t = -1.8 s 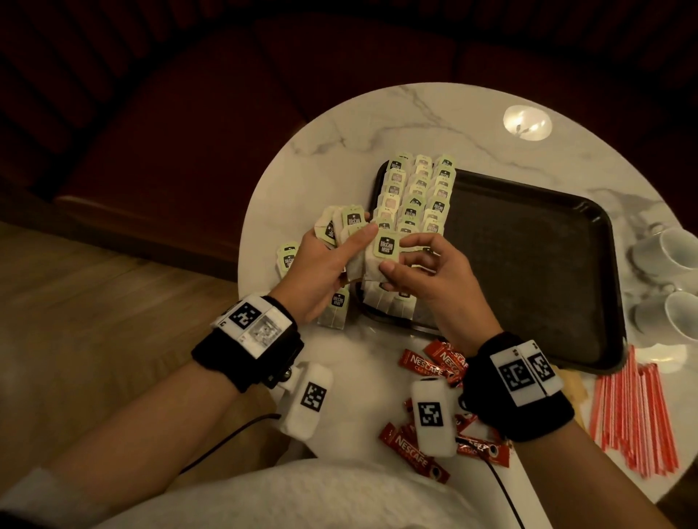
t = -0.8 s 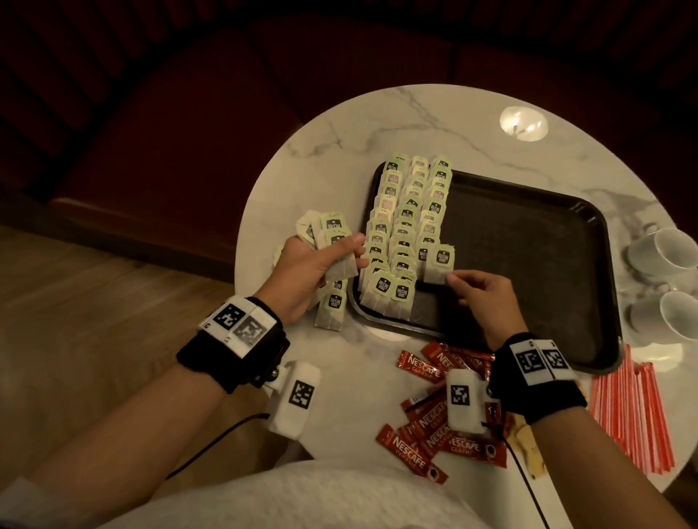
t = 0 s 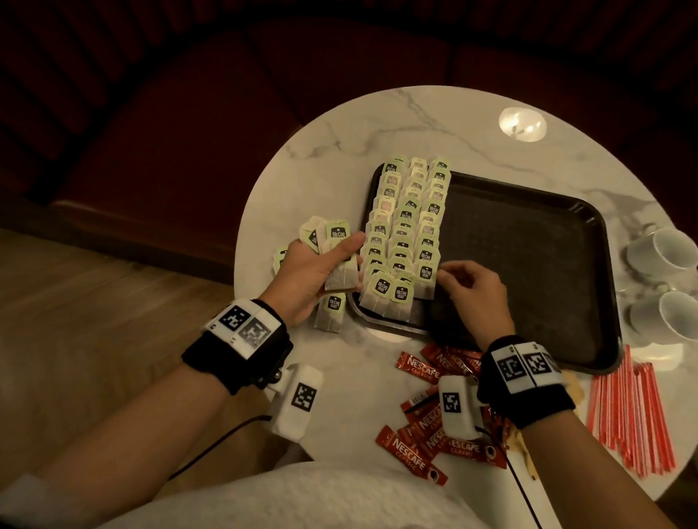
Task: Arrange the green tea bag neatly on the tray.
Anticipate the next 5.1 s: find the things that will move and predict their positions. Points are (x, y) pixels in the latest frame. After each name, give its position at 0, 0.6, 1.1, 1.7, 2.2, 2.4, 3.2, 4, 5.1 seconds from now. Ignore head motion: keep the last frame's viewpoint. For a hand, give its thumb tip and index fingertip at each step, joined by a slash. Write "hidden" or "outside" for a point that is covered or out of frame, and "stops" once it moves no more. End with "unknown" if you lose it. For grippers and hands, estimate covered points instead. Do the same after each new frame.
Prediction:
bunch of green tea bags: (329, 243) (333, 239) (331, 239) (347, 249) (338, 259) (341, 263) (346, 287) (354, 266) (351, 256)
green tea bag: (342, 264) (349, 265) (378, 251) (412, 254) (429, 294) stops
green tea bag: hidden hidden hidden hidden hidden hidden hidden (364, 278) (397, 247)
left hand: (360, 239)/(359, 242) (371, 231)/(365, 235) (368, 244)/(364, 236) (380, 256)/(379, 249) (365, 267)/(361, 263) (365, 273)/(360, 270) (362, 304)/(350, 299) (363, 232)/(389, 264) (388, 267)/(387, 250)
right hand: (440, 270)/(438, 263) (360, 273)/(361, 267) (389, 267)/(395, 261) (425, 262)/(417, 256) (434, 300)/(436, 297) (427, 301)/(438, 294) (385, 302)/(383, 291) (384, 274)/(379, 276) (417, 243)/(411, 225)

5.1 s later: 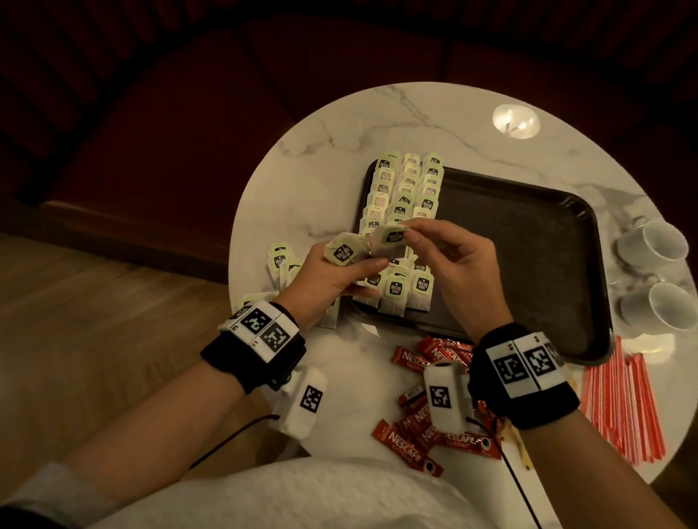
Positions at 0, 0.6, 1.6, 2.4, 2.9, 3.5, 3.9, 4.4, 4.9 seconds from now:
bunch of green tea bags: (345, 251) (341, 240) (335, 247) (367, 262) (364, 243) (372, 247) (363, 249) (362, 237) (354, 266)
green tea bag: (389, 241) (397, 238) (418, 301) (418, 302) (418, 303) (418, 303) (418, 303) (418, 303) hidden
green tea bag: hidden hidden hidden (371, 266) (396, 250) (411, 255) (422, 243) (404, 253) (426, 282)
green tea bag: hidden hidden hidden hidden hidden (381, 257) (371, 256) (361, 244) (353, 275)
left hand: (381, 262)/(380, 245) (382, 244)/(378, 235) (367, 243)/(366, 252) (360, 219)/(395, 243) (395, 240)/(392, 238) (378, 224)/(391, 229) (380, 241)/(384, 236) (395, 247)/(392, 237) (376, 242)/(381, 247)
right hand: (410, 237)/(404, 219) (409, 254)/(409, 243) (424, 304)/(425, 295) (382, 270)/(385, 259) (406, 265)/(400, 259) (423, 268)/(410, 258) (430, 258)/(416, 249) (420, 268)/(413, 259) (438, 288)/(437, 284)

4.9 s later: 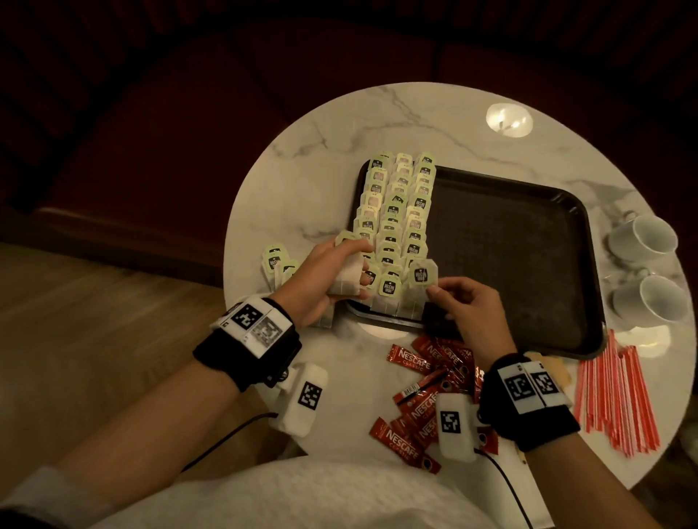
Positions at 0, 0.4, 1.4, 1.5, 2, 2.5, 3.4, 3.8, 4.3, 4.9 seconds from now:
bunch of green tea bags: (348, 265) (347, 268) (348, 242) hidden hidden hidden hidden hidden hidden hidden
green tea bag: (420, 280) (411, 301) stops
green tea bag: (347, 275) (346, 278) (386, 251) (399, 242) (391, 251) (439, 194) (445, 177) stops
green tea bag: hidden hidden (346, 242) (340, 238) (359, 242) (362, 241) (356, 234) (355, 229) (375, 206) (404, 199)
left hand: (369, 241)/(374, 246) (355, 253)/(371, 252) (377, 238)/(378, 233) (377, 238)/(367, 233) (388, 240)/(395, 237) (382, 233)/(384, 236) (367, 227)/(370, 231) (352, 232)/(358, 223) (372, 209)/(377, 206) (391, 213)/(391, 206)
right hand: (432, 286)/(431, 282) (418, 305)/(422, 296) (393, 259)/(395, 261) (405, 250)/(410, 253) (399, 264)/(406, 260) (447, 207)/(444, 202) (450, 186)/(449, 188) (458, 182)/(460, 179) (385, 224)/(383, 222) (415, 217)/(415, 207)

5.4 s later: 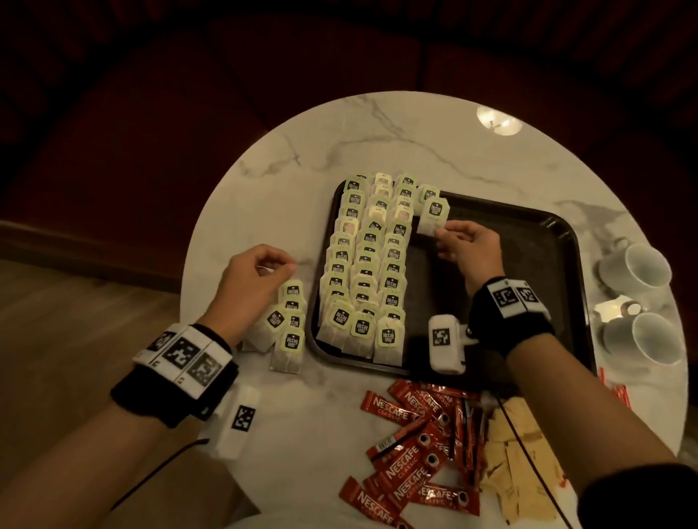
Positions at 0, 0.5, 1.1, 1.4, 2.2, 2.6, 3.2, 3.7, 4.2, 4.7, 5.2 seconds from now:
second bunch of green tea bags: (240, 298) (238, 295) (241, 297) (244, 298) (250, 285) (271, 254) (320, 256) (329, 251) (331, 247) (333, 246) (330, 235)
green tea bag: (269, 325) (269, 325) (269, 325) (270, 325) (283, 306) (306, 271) (349, 243) (352, 237) (367, 229) (381, 233) (377, 231)
left hand: (293, 263)/(294, 258) (259, 300)/(242, 275) (260, 314)/(238, 279) (259, 317)/(229, 276) (254, 297)/(252, 293) (276, 256)/(288, 254) (349, 270)/(350, 238) (365, 263)/(367, 235) (369, 263)/(369, 239) (376, 263)/(373, 239) (359, 231)/(361, 231)
right hand: (438, 230)/(442, 226) (428, 225)/(432, 227) (292, 280)/(291, 274) (266, 328)/(271, 291) (276, 310)/(280, 301) (297, 267)/(301, 249) (354, 243)/(358, 224) (370, 236)/(365, 223) (389, 218)/(381, 212) (385, 237)/(379, 227) (431, 198)/(386, 223)

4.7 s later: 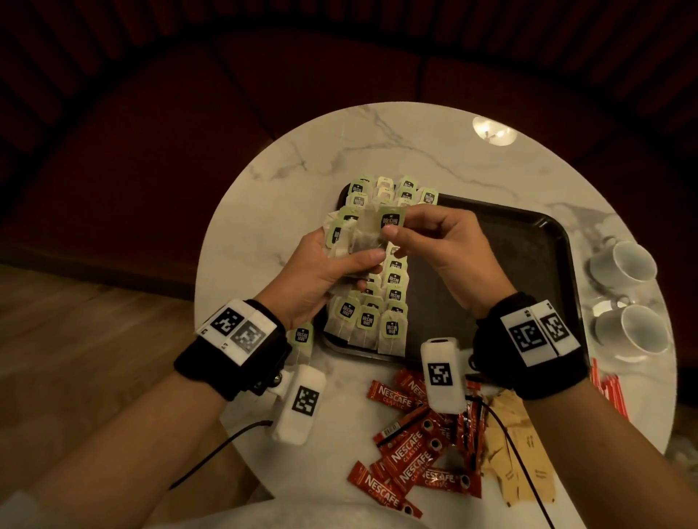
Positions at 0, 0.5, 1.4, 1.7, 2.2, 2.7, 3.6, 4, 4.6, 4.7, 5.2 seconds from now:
second bunch of green tea bags: (342, 238) (340, 228) (346, 229) (347, 232) (343, 230) (344, 231) (326, 257) (331, 259) (347, 249) (346, 249) (337, 248)
green tea bag: (386, 226) (382, 224) (383, 234) (387, 231) (375, 230) (378, 234) (425, 236) (421, 235) (424, 225) stops
green tea bag: hidden hidden hidden hidden hidden hidden (329, 259) (333, 255) (350, 248) (351, 244) (366, 233)
left hand: (382, 252)/(379, 232) (366, 224)/(367, 224) (371, 231)/(372, 230) (379, 226)/(377, 232) (367, 216)/(375, 226) (373, 225)/(373, 228) (337, 224)/(352, 243) (335, 220)/(357, 244) (324, 201)/(378, 228) (326, 199)/(378, 226) (342, 202)/(363, 218)
right hand: (390, 230)/(384, 221) (431, 194)/(391, 217) (384, 244)/(391, 210) (376, 240)/(386, 210) (397, 236)/(392, 233) (398, 237)/(388, 232) (431, 233)/(429, 233) (425, 239)/(435, 230) (367, 237)/(359, 234) (364, 235)/(360, 232) (378, 231)/(375, 235)

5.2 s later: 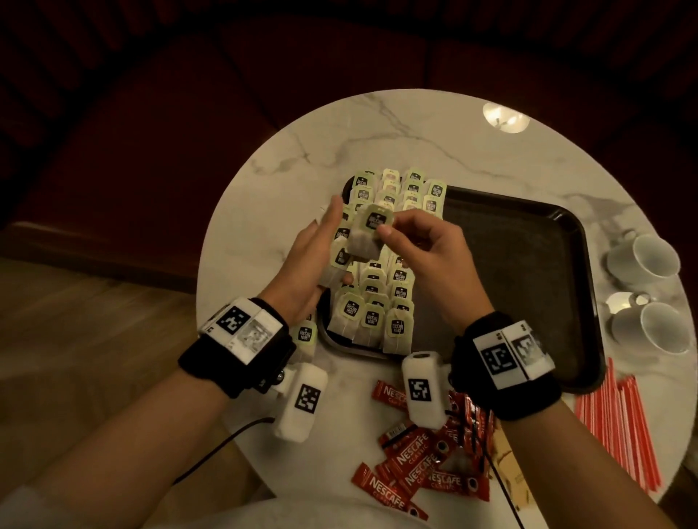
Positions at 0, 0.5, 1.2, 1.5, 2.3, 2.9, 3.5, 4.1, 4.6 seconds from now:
second bunch of green tea bags: (339, 245) (343, 229) (340, 246) (338, 250) (340, 243) (343, 233) (328, 223) (349, 226) (352, 226)
green tea bag: (370, 230) (384, 225) (437, 238) (427, 242) (431, 238) (431, 238) (431, 238) hidden hidden
green tea bag: (336, 263) (339, 265) (344, 267) (341, 271) (347, 262) (354, 253) (371, 238) (389, 233) (393, 234)
left hand: (344, 198)/(367, 213) (375, 227)/(374, 219) (358, 215)/(373, 242) (351, 216)/(369, 245) (346, 203)/(369, 234) (331, 193)/(359, 225) (326, 198)/(355, 213) (385, 229)/(377, 226) (385, 230)/(381, 224)
right hand: (383, 228)/(379, 232) (390, 250)/(391, 236) (441, 252)/(442, 244) (432, 253)/(434, 248) (375, 239)/(363, 258) (355, 265)/(358, 262) (382, 256)/(385, 234) (404, 252)/(399, 239) (416, 252)/(409, 241)

